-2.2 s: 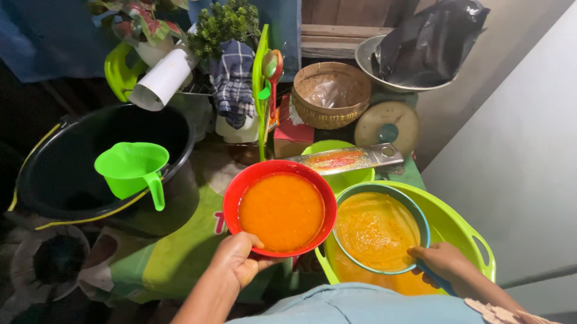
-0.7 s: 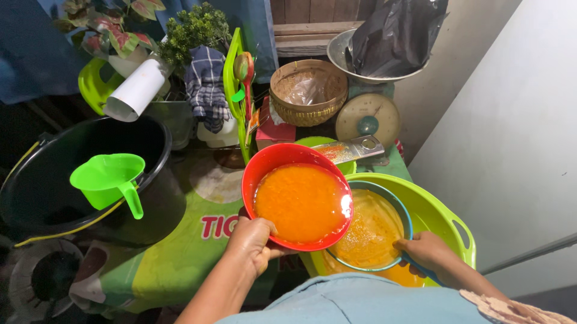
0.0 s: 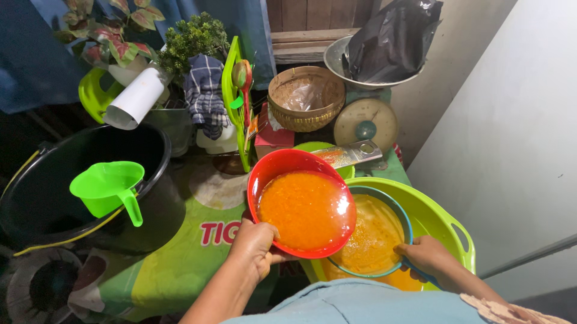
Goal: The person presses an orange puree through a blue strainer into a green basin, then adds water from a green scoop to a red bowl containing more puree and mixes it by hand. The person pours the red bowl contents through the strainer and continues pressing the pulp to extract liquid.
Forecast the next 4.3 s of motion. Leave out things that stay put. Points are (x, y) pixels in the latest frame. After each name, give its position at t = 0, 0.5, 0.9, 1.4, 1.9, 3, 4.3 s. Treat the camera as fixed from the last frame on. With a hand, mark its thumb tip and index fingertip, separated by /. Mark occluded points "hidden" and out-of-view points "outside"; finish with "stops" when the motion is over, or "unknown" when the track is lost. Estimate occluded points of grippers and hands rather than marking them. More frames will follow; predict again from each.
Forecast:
red plastic bowl: (301, 203) (305, 204) (308, 204) (313, 204) (320, 205) (325, 206) (330, 206)
blue strainer with handle: (369, 231) (370, 232) (372, 233) (376, 234) (380, 237) stops
left hand: (278, 230)/(272, 206) (280, 233)/(271, 204) (283, 232)/(274, 206) (288, 232)/(281, 205) (294, 230)/(286, 204) (297, 231)/(289, 199) (303, 225)/(291, 194)
right hand: (396, 248)/(402, 260) (398, 249)/(403, 261) (400, 250)/(405, 262) (404, 251)/(408, 264) (408, 254)/(412, 268) stops

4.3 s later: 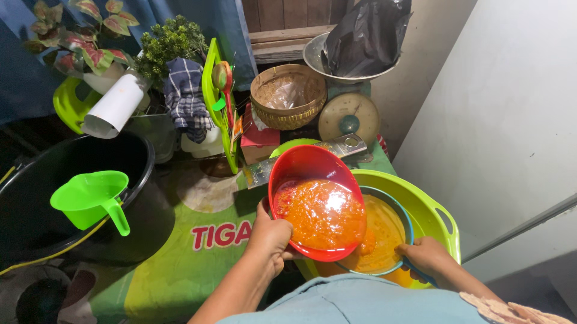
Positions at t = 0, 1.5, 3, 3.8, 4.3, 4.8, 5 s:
red plastic bowl: (317, 203) (322, 202) (327, 200) (334, 199) (343, 199) (352, 193) (356, 193)
blue strainer with handle: (372, 232) (373, 232) (372, 235) (369, 235) (365, 238) stops
left hand: (292, 224)/(278, 194) (296, 219)/(279, 187) (299, 222)/(288, 182) (294, 225)/(289, 177) (298, 229)/(300, 173) (313, 225)/(312, 171) (315, 227)/(316, 172)

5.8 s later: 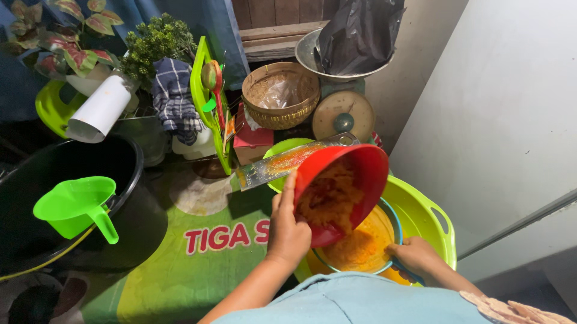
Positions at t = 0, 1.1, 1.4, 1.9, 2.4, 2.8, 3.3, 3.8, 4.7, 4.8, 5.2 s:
red plastic bowl: (339, 193) (292, 184) (292, 190) (291, 209) (288, 212) (284, 212) (269, 211) (267, 211) (284, 203) stops
blue strainer with handle: (357, 236) (344, 235) (347, 236) (344, 242) stops
left hand: (295, 226)/(292, 172) (278, 218)/(283, 202) (280, 226)/(283, 209) (277, 240)/(258, 219) (273, 242)/(255, 220) (270, 245)/(254, 219) (255, 239)/(258, 229) (252, 237)/(254, 228) (261, 230)/(249, 205) (264, 230)/(251, 206) (259, 226)/(238, 202)
right hand: (387, 250)/(394, 264) (369, 240)/(378, 257) (373, 228)/(395, 245) (307, 221)/(301, 199) (294, 254)/(303, 247) (290, 224)/(282, 224) (343, 218)/(339, 221) (360, 213)/(350, 213) (285, 195)/(282, 187) (276, 195)/(277, 187) (284, 236)/(277, 232)

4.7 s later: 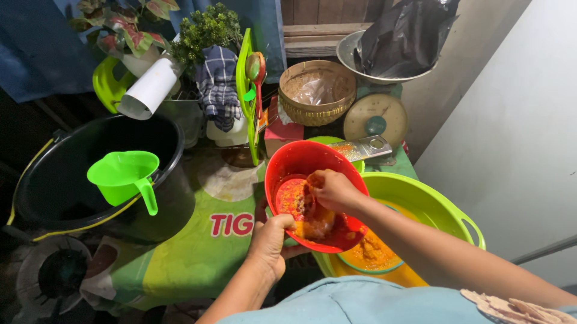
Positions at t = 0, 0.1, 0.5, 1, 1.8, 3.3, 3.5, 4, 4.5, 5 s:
red plastic bowl: (316, 196) (317, 195) (314, 196) (338, 186) (378, 190) (336, 180) (339, 184) (339, 183) (337, 184) (339, 188)
left hand: (292, 221)/(279, 195) (294, 220)/(281, 196) (290, 216)/(268, 190) (332, 216)/(307, 167) (357, 229)/(355, 171) (321, 192)/(297, 167) (323, 191)/(304, 168) (317, 187)/(301, 168) (316, 188)/(297, 168) (325, 192)/(304, 167)
right hand: (313, 189)/(310, 181) (304, 188)/(305, 180) (309, 229)/(302, 225) (336, 218)/(334, 210) (380, 235)/(369, 224) (350, 180)/(348, 177) (331, 175)/(335, 168) (333, 217)/(312, 208) (319, 212)/(313, 206) (356, 198)/(342, 188)

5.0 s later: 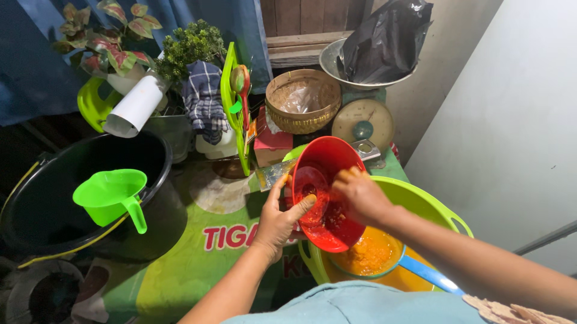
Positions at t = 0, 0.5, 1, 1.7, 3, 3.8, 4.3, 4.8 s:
red plastic bowl: (327, 193) (333, 192) (320, 184) (232, 230) (242, 250) stops
blue strainer with handle: (367, 246) (367, 246) (367, 246) (362, 242) (373, 223) (356, 210) (339, 211) (377, 229)
left hand: (312, 198)/(291, 174) (317, 199)/(293, 176) (316, 194)/(291, 164) (223, 256)/(225, 242) (224, 257)/(197, 246) (356, 266)/(356, 270) (336, 258)/(330, 258) (334, 275)/(331, 270)
right hand: (345, 202)/(331, 193) (334, 218)/(325, 213) (364, 230)/(360, 228) (388, 240)/(404, 240) (413, 236)/(415, 232) (383, 240)/(393, 241) (383, 239)/(372, 249) (372, 221)/(388, 197)

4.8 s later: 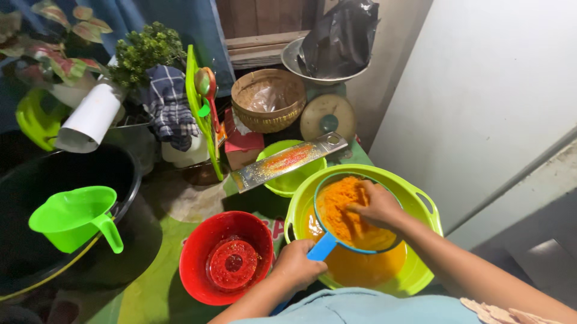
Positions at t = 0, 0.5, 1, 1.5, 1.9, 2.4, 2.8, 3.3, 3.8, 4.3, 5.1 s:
blue strainer with handle: (359, 212) (361, 214) (355, 220) (338, 218) (338, 221) (334, 224) stops
left hand: (320, 265)/(317, 261) (328, 270)/(322, 266) (316, 278)/(313, 274) (299, 274)/(296, 270) (300, 273)/(299, 268) (295, 276)/(295, 271) stops
right hand: (347, 209)/(359, 185) (348, 218)/(346, 208) (349, 199)/(343, 203) (329, 204)/(342, 208) (330, 208)/(349, 212) (330, 207)/(345, 216) (329, 210)/(337, 209) (338, 199)/(334, 206) (327, 195)/(336, 211) (330, 189)/(343, 212) (335, 195)/(340, 215)

